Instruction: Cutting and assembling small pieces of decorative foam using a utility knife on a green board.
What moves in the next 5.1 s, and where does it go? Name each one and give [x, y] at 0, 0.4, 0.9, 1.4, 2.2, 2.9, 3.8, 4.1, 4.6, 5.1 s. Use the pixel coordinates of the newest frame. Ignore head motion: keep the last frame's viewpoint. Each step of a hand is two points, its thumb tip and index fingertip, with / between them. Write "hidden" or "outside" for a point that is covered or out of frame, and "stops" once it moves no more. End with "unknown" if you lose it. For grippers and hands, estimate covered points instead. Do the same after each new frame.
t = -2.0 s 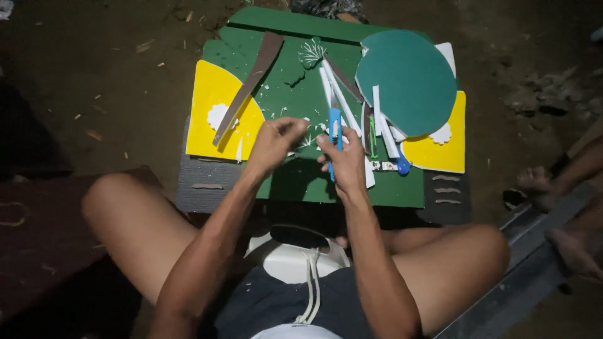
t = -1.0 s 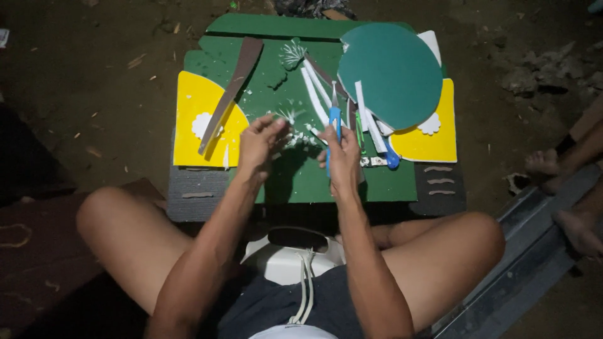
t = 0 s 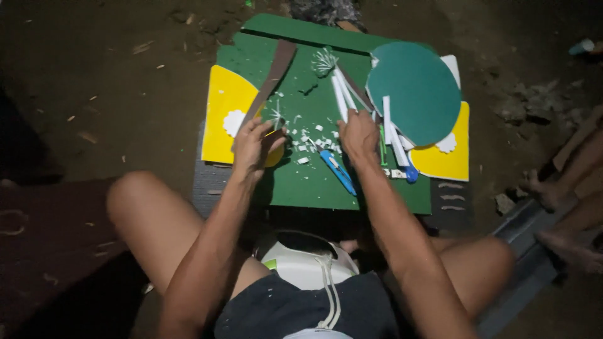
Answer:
small green foam leaf with white veins: [275, 113] [269, 110] [271, 100] [275, 104] [291, 110] [296, 102] [294, 114] [289, 109] [294, 98] [313, 78]
long curved white foam strip: [344, 111] [331, 127] [353, 150] [372, 182] stops
short tapered brown foam strip: hidden [340, 184] [314, 200] stops
short white foam strip: [387, 119] [387, 119] [387, 119] [387, 119] [381, 113] [345, 131] [328, 144] stops
straight white foam strip with brown face: [347, 92] [347, 92] [347, 92] [347, 92] [347, 92] [347, 92] [354, 109] [332, 138] [317, 140] [317, 140]
curved brown foam strip: [391, 132] [391, 132] [391, 132] [391, 132] [391, 132] [391, 132] [391, 132] [391, 132] [380, 146] [390, 123]
left hand: [268, 123]/[265, 120] [263, 121]/[254, 105] [272, 111]/[261, 93] [276, 112]/[264, 97] [290, 120]/[280, 108] [296, 107]/[286, 93] [293, 122]/[283, 108] [290, 118]/[281, 103] [291, 107]/[282, 91] [311, 90]/[299, 76]
right hand: [339, 124]/[351, 117] [332, 132]/[338, 127] [354, 120]/[351, 113] [362, 121]/[364, 116] [371, 124]/[386, 119] [346, 146]/[349, 135] [366, 144]/[379, 139] [368, 149]/[376, 150] [368, 154]/[371, 156] [380, 138]/[368, 129]

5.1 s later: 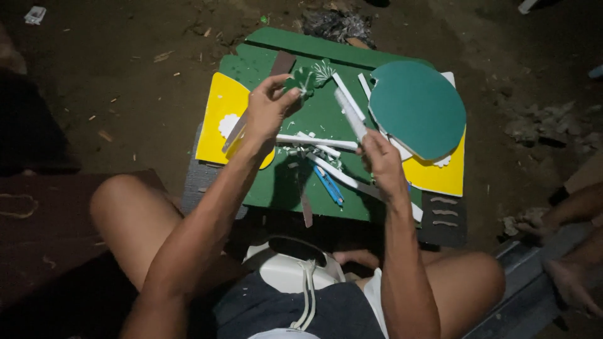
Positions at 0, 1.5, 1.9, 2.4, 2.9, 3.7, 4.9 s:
small green foam leaf with white veins: [303, 81] [311, 89] [303, 84] [305, 80] [303, 67] [285, 77] [281, 85]
curved brown foam strip: [353, 118] [321, 135] [303, 134] [301, 131] [301, 110] [295, 92] [292, 96]
brown foam branch with green leaf: [339, 83] [339, 83] [339, 83] [339, 83] [339, 83] [336, 96] [330, 100]
left hand: [300, 92]/[291, 78] [307, 101]/[307, 84] [304, 97]/[298, 69] [303, 92]/[289, 76] [301, 78]/[301, 75] [284, 82]/[281, 84] [280, 89]/[280, 91]
right hand: [369, 141]/[359, 132] [343, 148]/[349, 133] [325, 151]/[332, 134] [317, 150]/[323, 135] [316, 134]/[323, 120] [348, 122]/[351, 113] [345, 127]/[350, 120]

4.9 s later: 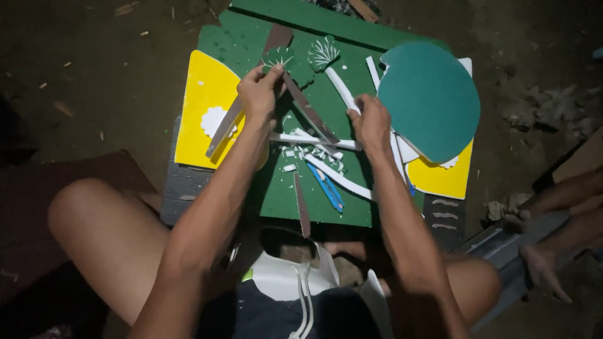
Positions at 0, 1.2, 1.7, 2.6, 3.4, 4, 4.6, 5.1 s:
small green foam leaf with white veins: [279, 60] [287, 64] [327, 68] [371, 51] [362, 63] [365, 58] [395, 63] [385, 79]
curved brown foam strip: [308, 111] [313, 117] [338, 116] [360, 103] [352, 107] [354, 105] [371, 126] [361, 136]
left hand: [277, 67]/[277, 67] [288, 72]/[281, 72] [325, 76]/[317, 75] [362, 51]/[363, 53] [352, 56]/[354, 49] [353, 52]/[356, 47] [376, 55]/[384, 42] [368, 72]/[362, 58]
right hand: [352, 113]/[358, 105] [362, 99]/[362, 96] [342, 128]/[347, 121] [363, 84]/[371, 75] [353, 87]/[359, 84] [356, 86]/[361, 81] [386, 82]/[380, 81] [384, 94]/[377, 95]

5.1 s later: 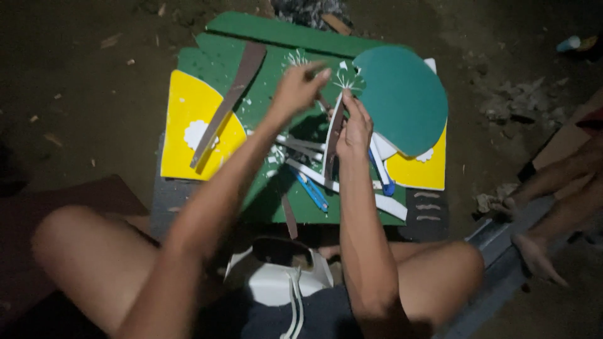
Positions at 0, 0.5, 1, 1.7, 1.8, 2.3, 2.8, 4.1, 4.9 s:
small green foam leaf with white veins: [348, 81] [335, 59] [328, 63] [320, 60] [318, 58] [318, 63] [318, 64] [324, 96] [303, 141]
dark blue-handled knife: [385, 183] hidden hidden hidden hidden hidden hidden hidden [373, 152]
curved brown foam strip: [333, 137] [323, 108] [320, 109] [316, 106] [316, 104] [314, 111] [312, 111] [298, 114] [279, 149]
left hand: [328, 75]/[324, 64] [325, 119]/[320, 119] [320, 115]/[316, 115] [314, 109]/[313, 112] [313, 109]/[311, 110] [315, 117]/[313, 110] [312, 117]/[310, 109] [299, 114]/[299, 113] [280, 132]/[278, 131]
right hand: [348, 95]/[344, 96] [337, 71]/[339, 79] [329, 75]/[337, 87] [325, 73]/[334, 83] [324, 72]/[334, 83] [323, 78]/[331, 87] [320, 79]/[328, 89] [327, 97]/[330, 105] [378, 169]/[389, 158]

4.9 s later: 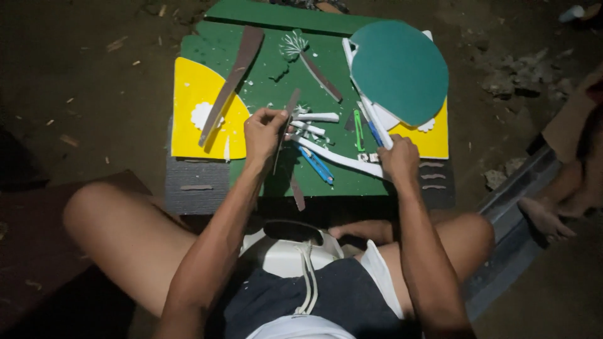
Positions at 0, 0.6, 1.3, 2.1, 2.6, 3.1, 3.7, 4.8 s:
small green foam leaf with white veins: [303, 109] [303, 109] [303, 109] [303, 109] [303, 109] [303, 109] [303, 109] [316, 52]
dark blue-handled knife: [375, 134] [397, 170] [316, 129] [314, 128] [321, 143] [360, 138] [359, 166] [359, 166]
curved brown foam strip: [285, 129] [286, 112] [296, 105] [303, 110] [293, 127] [263, 155] stops
small brown and white foam offcut: hidden hidden hidden hidden [318, 126] [318, 126] [322, 93] [313, 74]
left hand: [285, 113]/[284, 114] [291, 109]/[288, 110] [295, 105]/[295, 106] [302, 112]/[300, 115] [292, 109]/[291, 112] [303, 131]/[299, 119] [323, 106]/[316, 104] [310, 92]/[316, 83]
right hand: [381, 150]/[391, 140] [408, 189]/[408, 181] [326, 146]/[325, 132] [320, 141]/[321, 129] [326, 160]/[326, 148] [357, 149]/[365, 149] [326, 103]/[326, 96] [314, 70]/[321, 74]

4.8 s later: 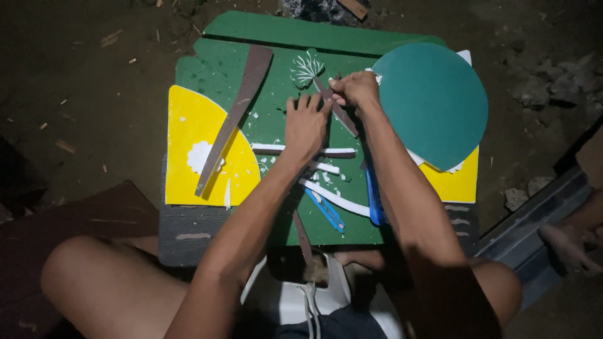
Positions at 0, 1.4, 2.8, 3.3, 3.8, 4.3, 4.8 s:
small green foam leaf with white veins: [334, 82] [346, 65] [343, 72] [341, 69] [342, 68] [354, 74] [354, 74]
large tapered brown foam piece: [235, 116] [235, 116] [235, 116] [235, 116] [235, 116] [242, 126] [239, 113]
small brown and white foam offcut: [329, 103] [340, 84] [341, 87] [340, 86] [342, 85] [349, 93] [349, 93]
left hand: [324, 114]/[331, 102] [327, 111]/[332, 88] [332, 109]/[330, 99] [333, 106]/[333, 104] [335, 105]/[335, 106] [292, 91]/[300, 63] [280, 94]/[278, 80]
right hand: [330, 82]/[338, 86] [357, 66]/[361, 59] [357, 70]/[354, 60] [351, 73]/[348, 62] [346, 76]/[351, 62] [384, 52]/[383, 38] [453, 206]/[448, 194]

